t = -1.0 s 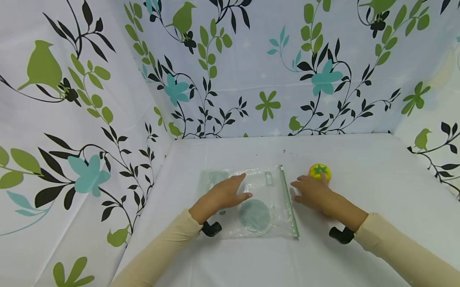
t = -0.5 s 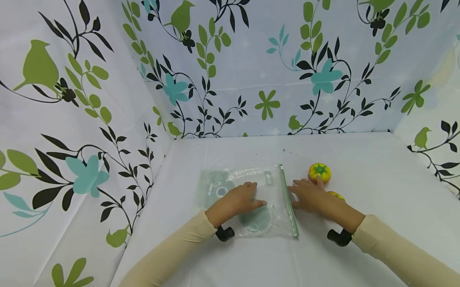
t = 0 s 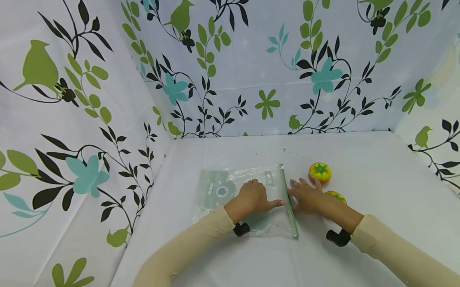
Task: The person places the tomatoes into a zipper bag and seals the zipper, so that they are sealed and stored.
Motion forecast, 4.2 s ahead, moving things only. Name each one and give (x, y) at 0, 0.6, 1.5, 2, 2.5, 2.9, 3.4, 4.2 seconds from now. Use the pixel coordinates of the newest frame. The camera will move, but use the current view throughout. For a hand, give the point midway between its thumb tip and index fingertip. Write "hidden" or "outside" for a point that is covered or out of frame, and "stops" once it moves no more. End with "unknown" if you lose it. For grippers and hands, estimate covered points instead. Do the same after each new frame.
left hand: (267, 197) (270, 196) (258, 195) (250, 192) (248, 194) (247, 193) (245, 190) (246, 189)
right hand: (283, 201) (283, 204) (281, 204) (282, 204) (282, 202) (281, 198) (300, 170) (319, 172)

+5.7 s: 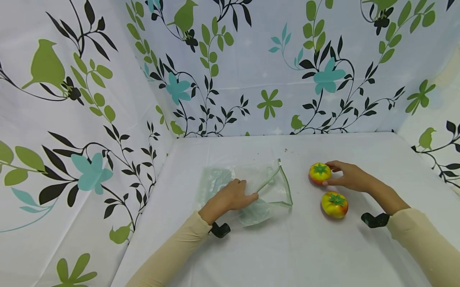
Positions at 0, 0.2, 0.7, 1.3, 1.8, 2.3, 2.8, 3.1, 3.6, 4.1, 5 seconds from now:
yellow-red toy tomato: (320, 173) (316, 173) (302, 177) (285, 187) (278, 189) (273, 189) (270, 188) (269, 186) (264, 184) (263, 177) (261, 175)
right hand: (319, 174) (316, 174) (303, 179) (284, 188) (278, 190) (272, 189) (273, 190) (272, 195) (265, 195) (260, 191) (262, 192)

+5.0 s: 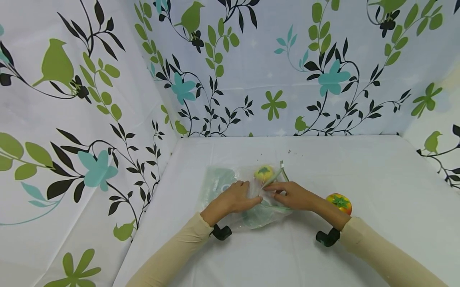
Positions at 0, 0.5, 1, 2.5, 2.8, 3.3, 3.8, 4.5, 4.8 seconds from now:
yellow-red toy tomato: (339, 204) (339, 204) (339, 204) (339, 207) (339, 207) (336, 205) (327, 196) (297, 190) (287, 191)
right hand: (265, 192) (276, 187) (308, 181) (338, 206) (338, 206) (335, 204) (325, 196) (295, 191) (285, 192)

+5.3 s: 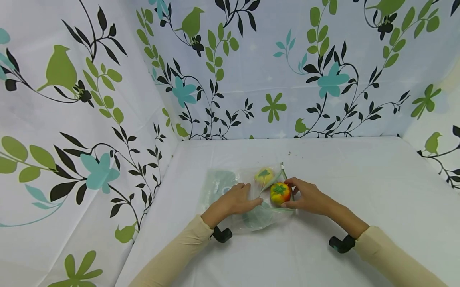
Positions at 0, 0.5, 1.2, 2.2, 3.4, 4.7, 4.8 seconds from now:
clear zipper bag with green seal: (249, 198) (249, 198) (248, 198) (250, 199) (251, 204) (260, 217) (262, 217)
yellow-red toy tomato: (264, 177) (264, 177) (264, 177) (268, 175) (267, 181) (252, 188) (252, 188)
yellow-red toy tomato: (280, 194) (274, 195) (267, 195) (269, 195) (269, 197) (275, 192) (276, 191)
left hand: (252, 191) (252, 191) (252, 188) (259, 167) (274, 166) (241, 165) (239, 165)
right hand: (279, 194) (279, 200) (273, 200) (277, 200) (280, 219) (305, 190) (306, 188)

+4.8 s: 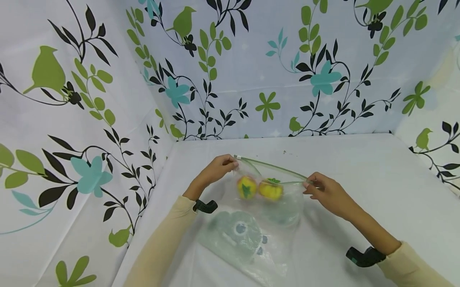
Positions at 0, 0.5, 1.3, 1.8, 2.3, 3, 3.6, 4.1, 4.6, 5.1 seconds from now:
yellow-red toy tomato: (247, 187) (248, 191) (245, 198) stops
yellow-red toy tomato: (271, 190) (272, 193) (269, 200) stops
left hand: (234, 165) (228, 170) (224, 175) (225, 175) (224, 167) stops
right hand: (300, 186) (304, 175) (301, 175) (300, 174) (299, 171) (279, 171) (240, 170) (225, 170) (227, 169) (237, 169)

